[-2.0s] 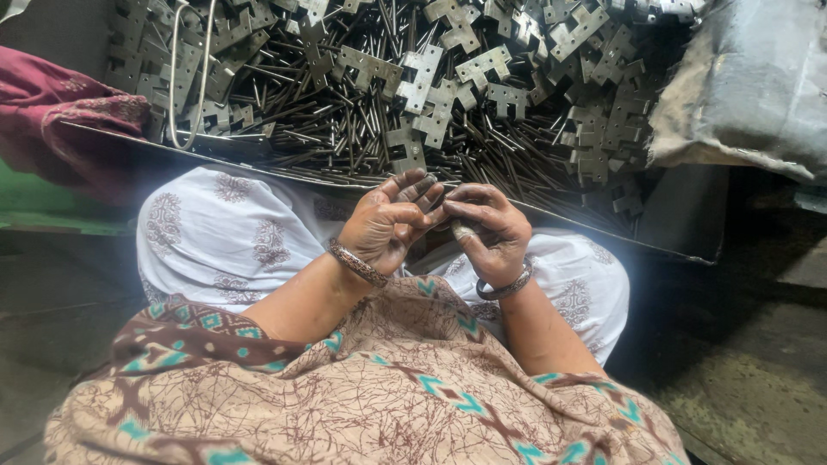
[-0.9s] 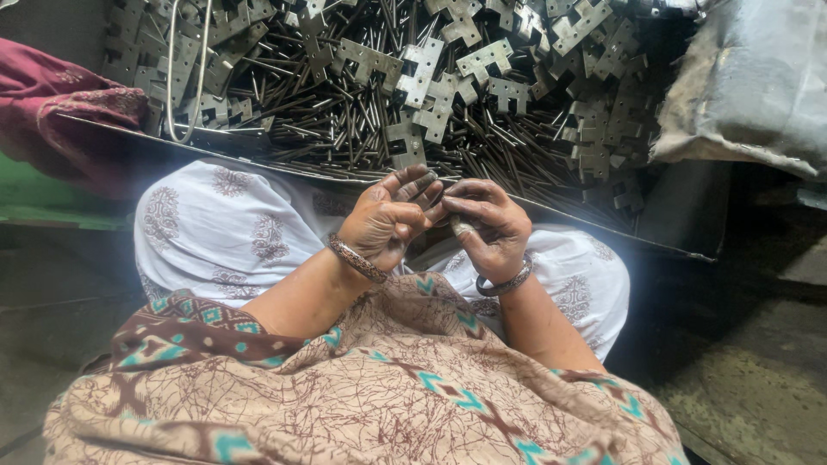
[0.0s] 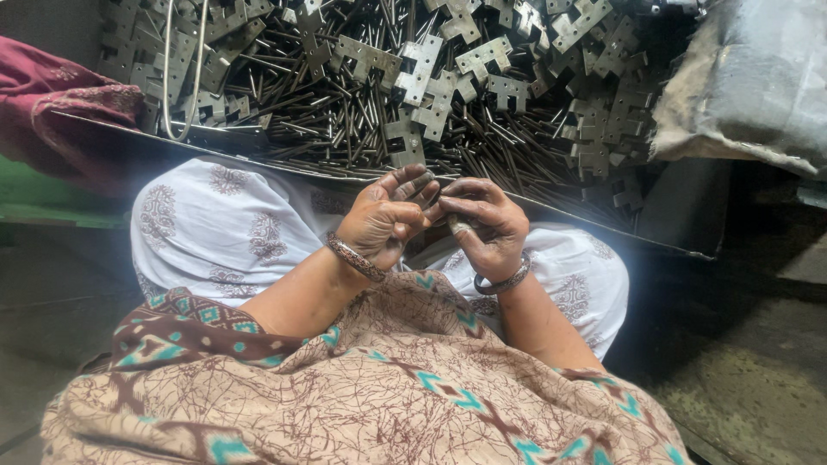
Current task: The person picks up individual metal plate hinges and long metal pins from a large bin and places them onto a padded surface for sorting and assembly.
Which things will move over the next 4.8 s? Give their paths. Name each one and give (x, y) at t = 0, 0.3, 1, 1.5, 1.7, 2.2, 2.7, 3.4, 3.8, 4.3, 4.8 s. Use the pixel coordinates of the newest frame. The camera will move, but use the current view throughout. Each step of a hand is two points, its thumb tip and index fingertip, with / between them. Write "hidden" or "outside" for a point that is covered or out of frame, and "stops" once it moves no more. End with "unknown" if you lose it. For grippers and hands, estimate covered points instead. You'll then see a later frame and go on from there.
left hand: (421, 221)/(420, 171) (419, 221)/(420, 169) (420, 213)/(419, 169) (420, 212)/(419, 169) (420, 212)/(419, 168) (422, 212)/(418, 169) (424, 210)/(418, 167) (423, 213)/(418, 168) (419, 220)/(421, 167) (438, 214)/(426, 169) (440, 210)/(426, 167)
right hand: (456, 224)/(447, 201) (456, 224)/(448, 202) (457, 224)/(449, 201) (456, 224)/(447, 202) (456, 224)/(447, 202) (455, 224)/(447, 201) (455, 224)/(447, 201) (456, 224)/(448, 201) (456, 224)/(448, 201) (471, 211)/(469, 178) (468, 210)/(465, 180)

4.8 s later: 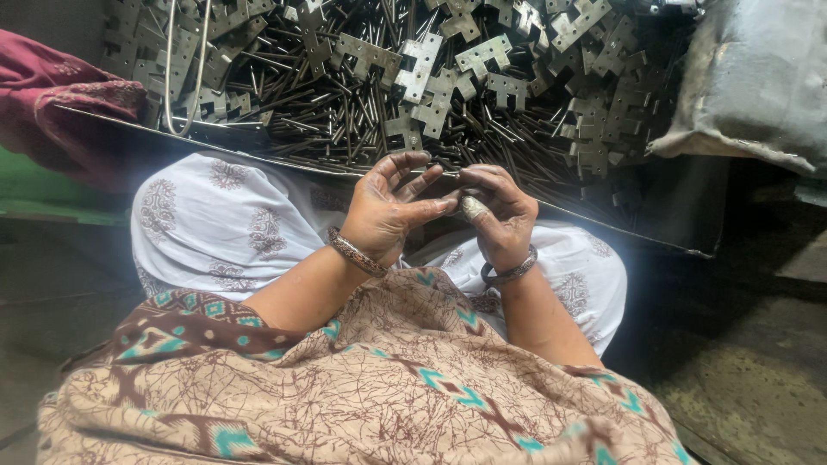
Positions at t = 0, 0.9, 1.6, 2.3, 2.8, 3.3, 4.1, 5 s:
notched steel hinge plate: (368, 57) (368, 57) (368, 57) (368, 57) (384, 58) (247, 41) hidden hidden
dark steel hinge plate: (315, 41) (315, 41) (315, 41) (315, 41) (315, 41) (316, 37) (317, 30) outside
left hand: (441, 205)/(426, 161) (433, 212)/(417, 165) (332, 141)/(317, 101) (344, 148)/(335, 128) (369, 129)/(358, 112) (289, 50)/(292, 38) (331, 128)/(342, 117) (333, 131)/(346, 121)
right hand: (469, 206)/(467, 175) (473, 186)/(475, 165) (495, 179)/(497, 156) (395, 90)/(399, 47) (407, 74)/(406, 41) (285, 22)/(294, 22) (362, 54)/(345, 46) outside

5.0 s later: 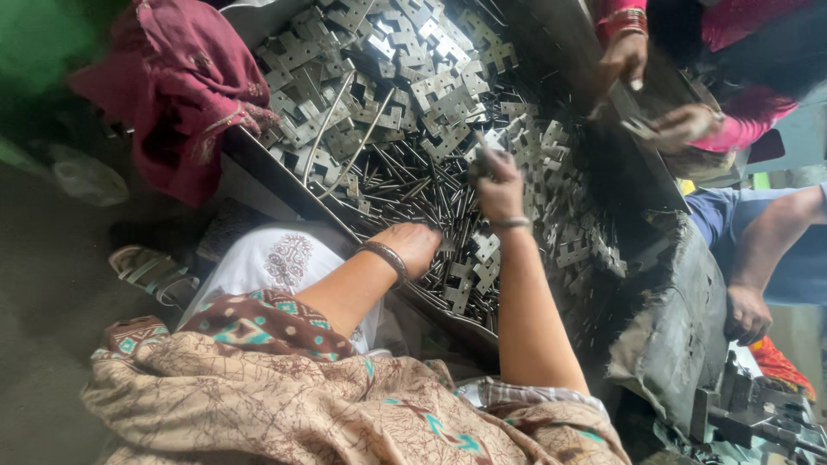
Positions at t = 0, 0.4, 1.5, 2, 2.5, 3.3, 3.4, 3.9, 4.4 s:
U-shaped bent metal rod: (345, 137) (345, 137) (345, 137) (351, 146) (392, 173) (451, 158) (394, 135) (390, 98) (292, 129)
notched steel hinge plate: hidden hidden (552, 288) (707, 394) (688, 430) stops
dark steel hinge plate: (483, 160) (498, 185) (549, 266) (707, 394) (685, 428) stops
left hand: (418, 254)/(426, 249) (422, 247)/(428, 243) (469, 272)/(473, 240) (378, 187)/(349, 161) (407, 225)/(403, 202) (278, 112)/(258, 82) (230, 98)/(160, 47) (233, 115)/(169, 64) (217, 120)/(191, 71)
right hand: (472, 174)/(473, 137) (452, 193)/(447, 178) (521, 299)/(525, 272) (693, 402)/(725, 393) (510, 320)/(512, 290) (445, 217)/(422, 191) (416, 195)/(396, 177) (406, 147)/(427, 99) (341, 176)/(345, 115)

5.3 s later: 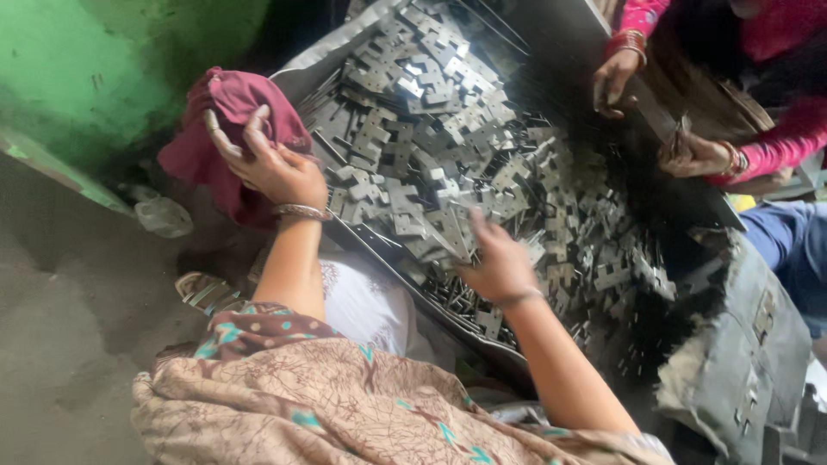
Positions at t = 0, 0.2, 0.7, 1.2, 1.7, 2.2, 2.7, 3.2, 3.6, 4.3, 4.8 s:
U-shaped bent metal rod: (437, 232) (415, 241) (424, 174) (378, 150) stops
shiny steel hinge plate: hidden hidden hidden hidden (525, 249) (593, 284) (575, 275) (558, 267) (545, 261) (574, 268) (625, 283)
grey steel hinge plate: hidden hidden hidden hidden hidden (494, 263) (495, 259) hidden hidden (512, 272) (619, 293)
left hand: (280, 140)/(265, 110) (285, 145)/(260, 114) (462, 218)/(473, 185) (478, 282)/(487, 255) (472, 263)/(475, 259) (466, 267)/(475, 257) (497, 274)/(483, 272) (472, 264)/(491, 256) (464, 241)/(477, 237) (526, 289)/(545, 276) (483, 298)/(499, 264)
right hand: (460, 269)/(474, 205) (453, 282)/(443, 218) (552, 324)/(576, 282) (549, 223)/(565, 184) (515, 276)/(519, 252) (602, 293)/(613, 274) (538, 230)/(550, 200) (517, 243)/(525, 232) (537, 280)/(544, 264) (553, 296)/(582, 269) (634, 314)/(637, 293)

